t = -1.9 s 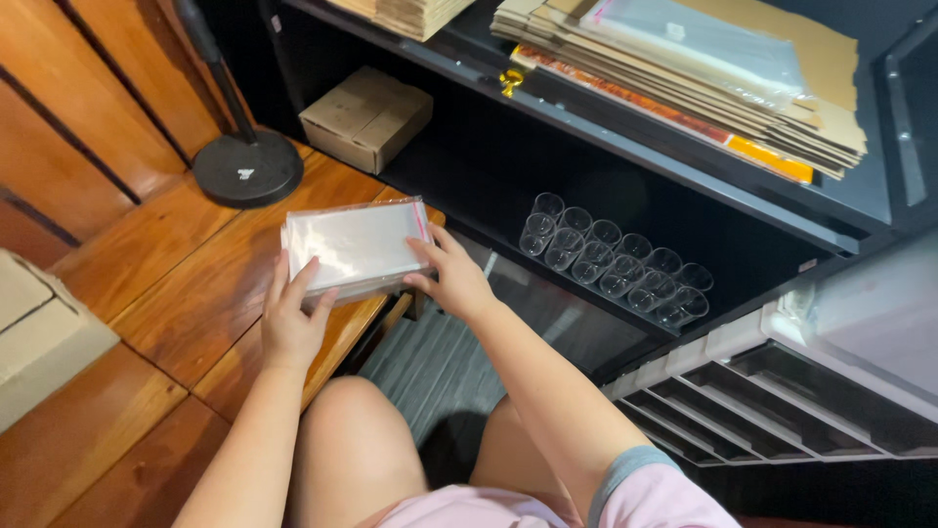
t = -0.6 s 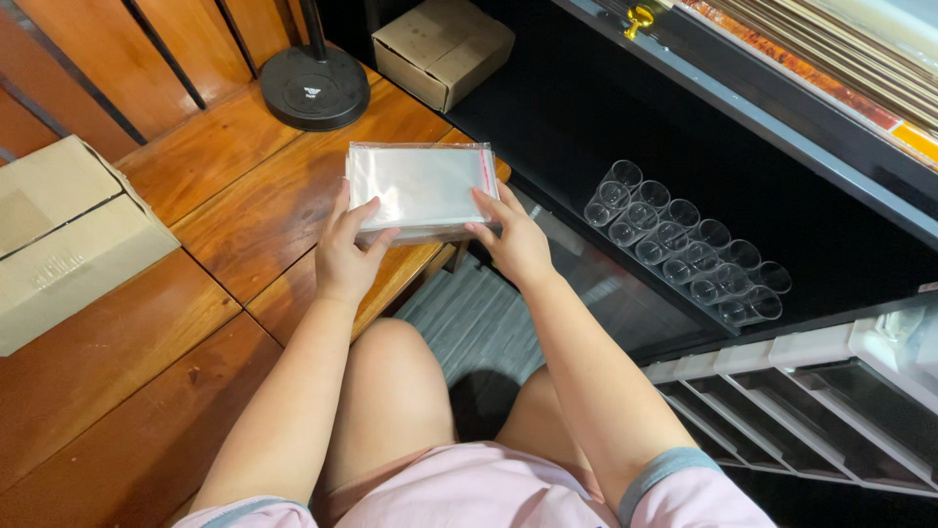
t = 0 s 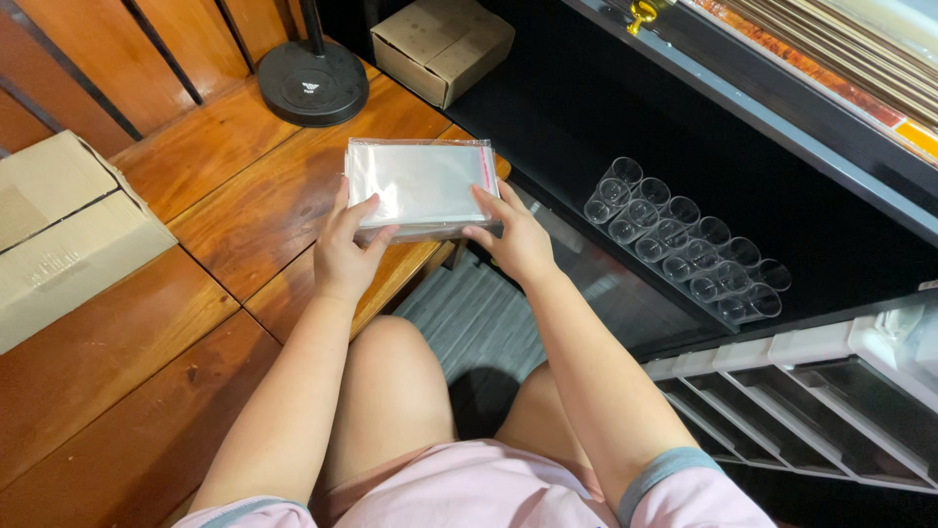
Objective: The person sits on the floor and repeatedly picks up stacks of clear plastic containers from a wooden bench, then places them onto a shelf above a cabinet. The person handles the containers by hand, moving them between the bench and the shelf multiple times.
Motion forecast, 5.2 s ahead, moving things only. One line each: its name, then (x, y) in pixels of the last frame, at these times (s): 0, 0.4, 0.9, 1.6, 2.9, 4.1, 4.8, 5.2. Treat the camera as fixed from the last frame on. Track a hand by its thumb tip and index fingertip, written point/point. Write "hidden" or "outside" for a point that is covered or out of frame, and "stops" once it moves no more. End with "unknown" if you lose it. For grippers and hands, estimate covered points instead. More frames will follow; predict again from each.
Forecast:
pack of clear plastic bags with pink strip: (419, 182) (419, 181) (419, 182) (431, 154) outside outside outside outside
left hand: (395, 228)/(377, 201) (394, 228)/(377, 201) (391, 228)/(375, 198) (397, 199)/(372, 164) outside outside (648, 79)/(656, 48) (415, 199)/(411, 183)
right hand: (461, 229)/(472, 185) (466, 225)/(472, 185) (468, 221)/(472, 185) (487, 192)/(504, 150) outside outside (804, 117)/(797, 110) (539, 196)/(537, 181)

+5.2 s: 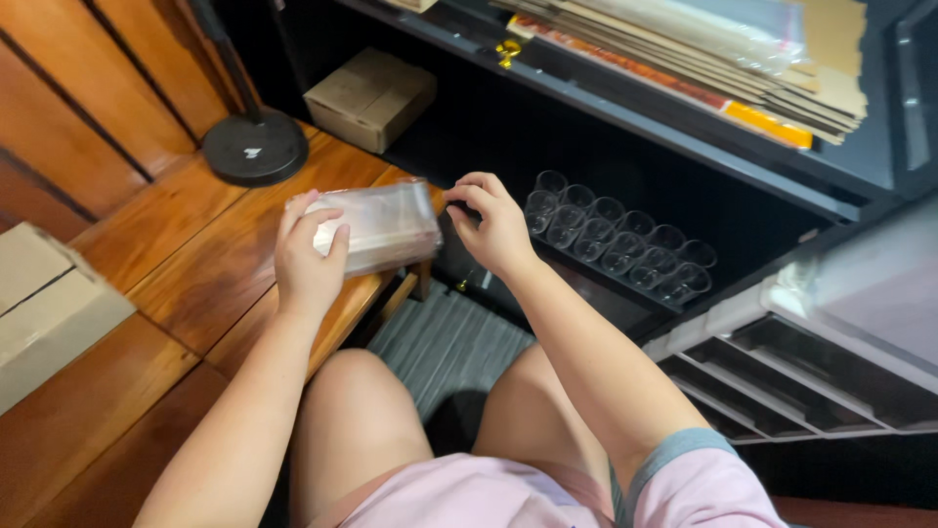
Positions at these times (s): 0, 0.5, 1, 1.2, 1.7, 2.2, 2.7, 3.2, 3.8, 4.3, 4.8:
pack of clear plastic bags with white label: (374, 224) (346, 219) (342, 214) (344, 212) (345, 214) (347, 215) (349, 215) (352, 214) (371, 120) outside outside
left hand: (345, 228)/(338, 213) (335, 256)/(318, 230) (334, 257)/(317, 238) (333, 256)/(318, 239) (331, 258)/(317, 243) (325, 262)/(318, 246) (326, 261)/(318, 245) (327, 253)/(324, 237) (328, 167)/(311, 141) outside outside
right hand: (452, 209)/(447, 196) (404, 240)/(405, 215) (406, 241)/(407, 219) (406, 242)/(406, 220) (407, 241)/(406, 223) (406, 242)/(406, 226) (421, 238)/(423, 215) (423, 229)/(427, 207) (463, 149)/(468, 118) outside outside

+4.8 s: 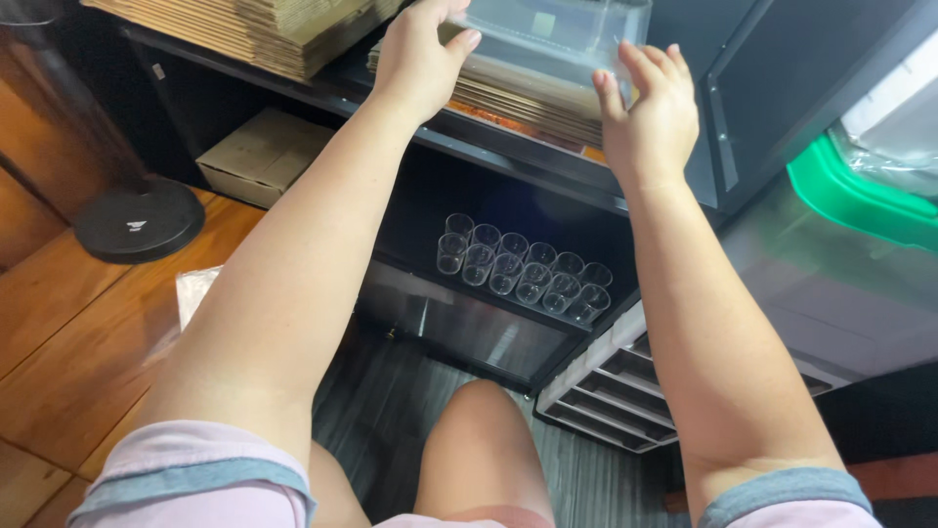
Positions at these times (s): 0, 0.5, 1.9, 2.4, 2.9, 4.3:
pack of clear plastic bags with white label: (550, 32) (543, 61) (547, 86) stops
labeled pack of clear plastic bags with pink strip: (195, 290) (195, 290) (195, 290) (195, 290) (195, 290) (251, 292)
left hand: (473, 32)/(466, 0) (476, 62)/(481, 44) (391, 309)/(385, 291) (251, 340)/(239, 330) (218, 334)/(198, 314) (244, 335)/(215, 311)
right hand: (602, 72)/(621, 49) (600, 91)/(605, 83) unknown

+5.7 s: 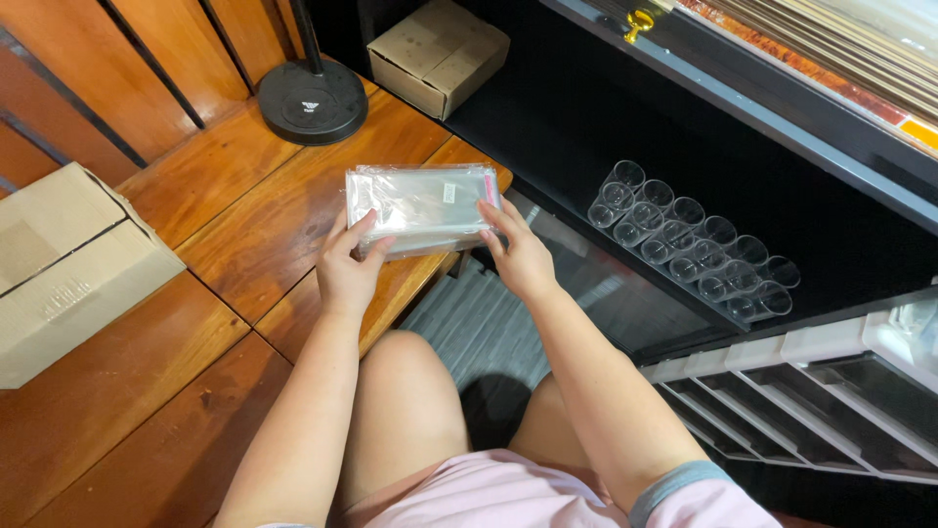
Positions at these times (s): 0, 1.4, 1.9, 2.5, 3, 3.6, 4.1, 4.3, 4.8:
labeled pack of clear plastic bags with pink strip: (421, 201) (424, 196) (462, 133) outside outside outside outside outside outside
left hand: (396, 239)/(373, 211) (392, 234)/(366, 205) (411, 188)/(373, 142) outside outside outside outside outside (428, 216)/(419, 193)
right hand: (481, 230)/(480, 200) (488, 219)/(493, 179) (535, 169)/(559, 117) outside outside outside outside outside (632, 163)/(631, 156)

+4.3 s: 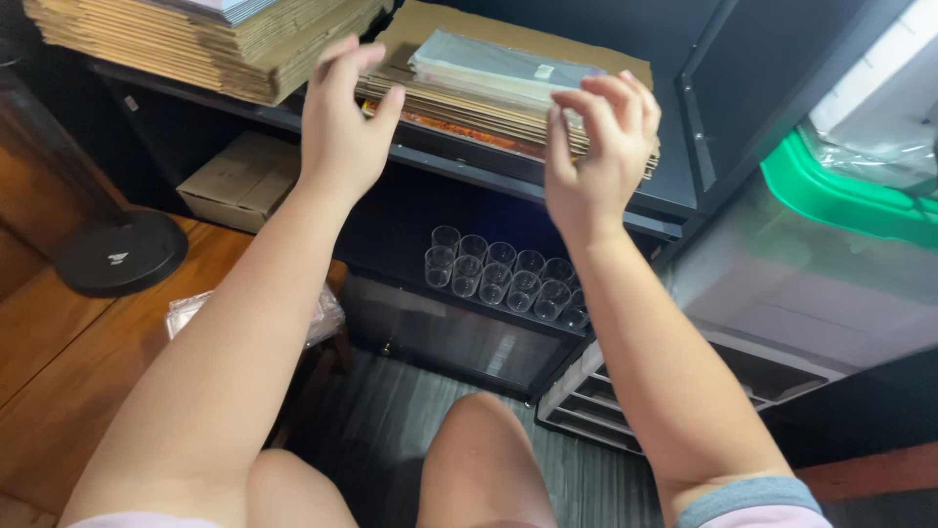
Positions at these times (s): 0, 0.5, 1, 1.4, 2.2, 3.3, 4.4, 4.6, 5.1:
labeled pack of clear plastic bags with pink strip: (191, 314) (191, 314) (186, 332) (181, 322) (180, 319) (194, 318) (209, 319) stops
left hand: (396, 93)/(384, 56) (236, 329)/(219, 310) (221, 365)/(192, 338) (219, 361)/(206, 339) (209, 364)/(204, 349) stops
right hand: (558, 107)/(556, 102) (390, 236)/(385, 231) (307, 332)/(306, 290) (301, 330)/(297, 298) stops

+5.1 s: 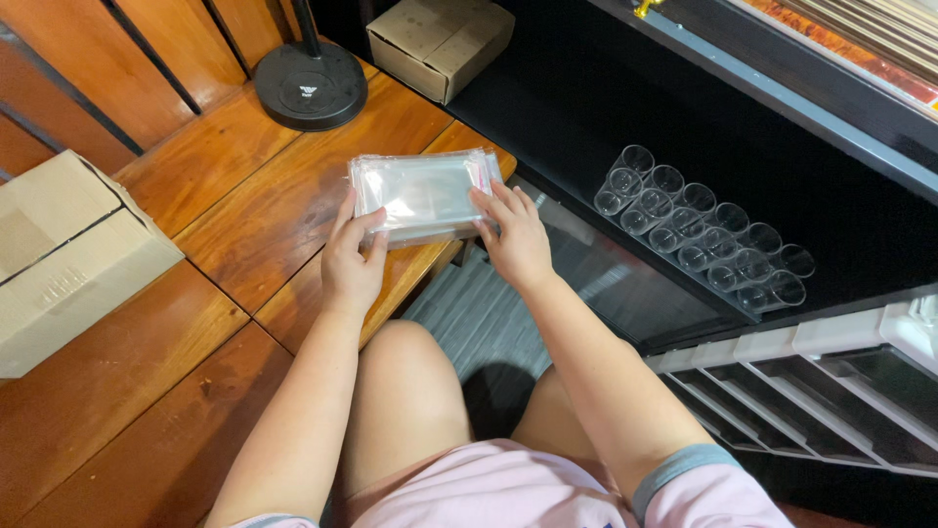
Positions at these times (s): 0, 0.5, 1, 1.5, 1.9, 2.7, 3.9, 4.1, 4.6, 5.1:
labeled pack of clear plastic bags with pink strip: (421, 191) (429, 199) (477, 171) outside outside outside outside outside hidden hidden
left hand: (383, 233)/(383, 215) (387, 233)/(388, 217) (405, 196)/(406, 177) (617, 21)/outside outside outside (411, 213)/(408, 197) (393, 231)/(378, 208) (392, 232)/(387, 206) (386, 235)/(389, 216)
right hand: (475, 222)/(473, 193) (487, 226)/(483, 200) (527, 177)/(531, 147) (836, 34)/outside outside outside (585, 162)/(584, 153) (514, 209)/(515, 183) (470, 224)/(473, 188) (469, 221)/(471, 189)

